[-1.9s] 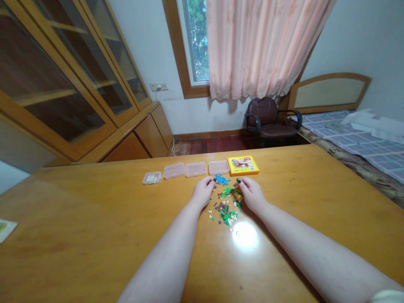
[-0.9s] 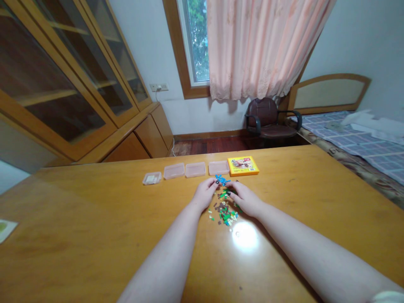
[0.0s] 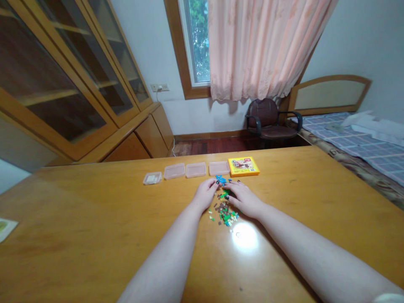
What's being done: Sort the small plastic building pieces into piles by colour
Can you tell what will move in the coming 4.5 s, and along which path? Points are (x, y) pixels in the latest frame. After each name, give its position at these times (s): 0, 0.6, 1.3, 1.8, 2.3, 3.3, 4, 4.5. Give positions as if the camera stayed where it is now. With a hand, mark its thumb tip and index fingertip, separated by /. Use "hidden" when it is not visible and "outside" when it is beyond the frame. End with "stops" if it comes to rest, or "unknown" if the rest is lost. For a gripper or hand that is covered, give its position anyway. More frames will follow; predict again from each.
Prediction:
left hand: (219, 183)/(222, 185) (219, 183)/(222, 186) (220, 185)/(221, 188) (221, 185)/(223, 187) (220, 185)/(223, 187) (222, 188)/(227, 186) (228, 206)/(230, 192) (228, 210)/(228, 200)
right hand: (228, 198)/(223, 189) (229, 196)/(224, 187) (229, 193)/(226, 193) (229, 195)/(225, 195) (228, 199)/(222, 197) (230, 200)/(221, 193) (238, 183)/(235, 185) (238, 183)/(235, 187)

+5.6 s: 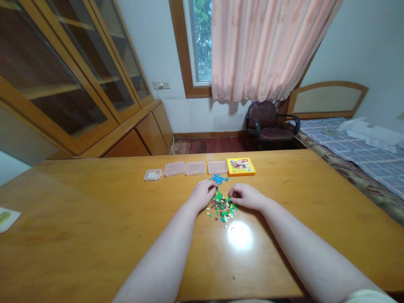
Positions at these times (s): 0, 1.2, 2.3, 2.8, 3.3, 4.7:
left hand: (215, 188)/(217, 188) (225, 199)/(230, 193) (221, 189)/(224, 190) stops
right hand: (232, 199)/(230, 198) (233, 188)/(234, 197) (239, 180)/(239, 184) (228, 195)/(224, 195) (229, 194)/(226, 196) (228, 197)/(240, 204)

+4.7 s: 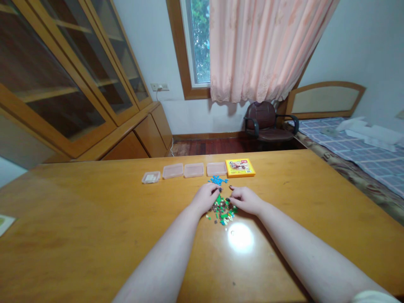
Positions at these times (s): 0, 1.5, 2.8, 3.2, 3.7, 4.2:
right hand: (228, 199)/(240, 207) (227, 195)/(236, 204) (232, 193)/(232, 194) (233, 192)/(233, 193) (230, 195)/(231, 199) (233, 190)/(232, 189)

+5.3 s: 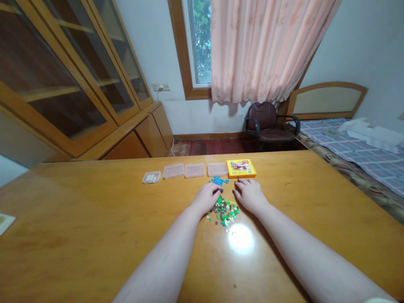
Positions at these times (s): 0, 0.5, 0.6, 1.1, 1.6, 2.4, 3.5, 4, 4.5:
right hand: (235, 191)/(235, 185) (230, 193)/(229, 191) (230, 194)/(228, 193) (229, 194)/(227, 193) (230, 193)/(227, 192) (233, 193)/(228, 190) (224, 231)/(218, 224) (224, 227)/(218, 221) (224, 238)/(221, 231)

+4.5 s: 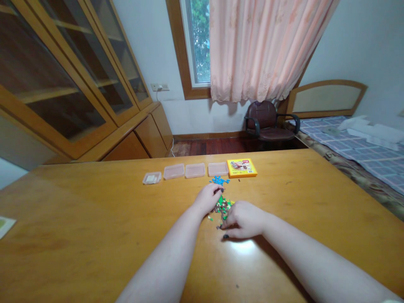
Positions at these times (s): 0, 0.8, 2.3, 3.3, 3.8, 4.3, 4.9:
right hand: (226, 238)/(223, 232) (227, 234)/(230, 233) (234, 193)/(232, 192) (234, 194)/(231, 191) (233, 196)/(228, 191) (234, 193)/(229, 187) (229, 201)/(224, 195)

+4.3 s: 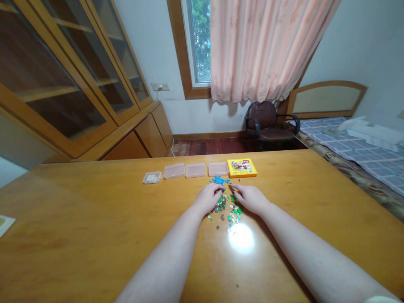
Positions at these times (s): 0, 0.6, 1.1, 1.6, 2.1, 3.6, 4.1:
right hand: (234, 193)/(229, 186) (229, 201)/(224, 195) (229, 201)/(224, 198) (229, 200)/(224, 196) (229, 200)/(224, 195) (232, 202)/(230, 201) (232, 200)/(231, 203)

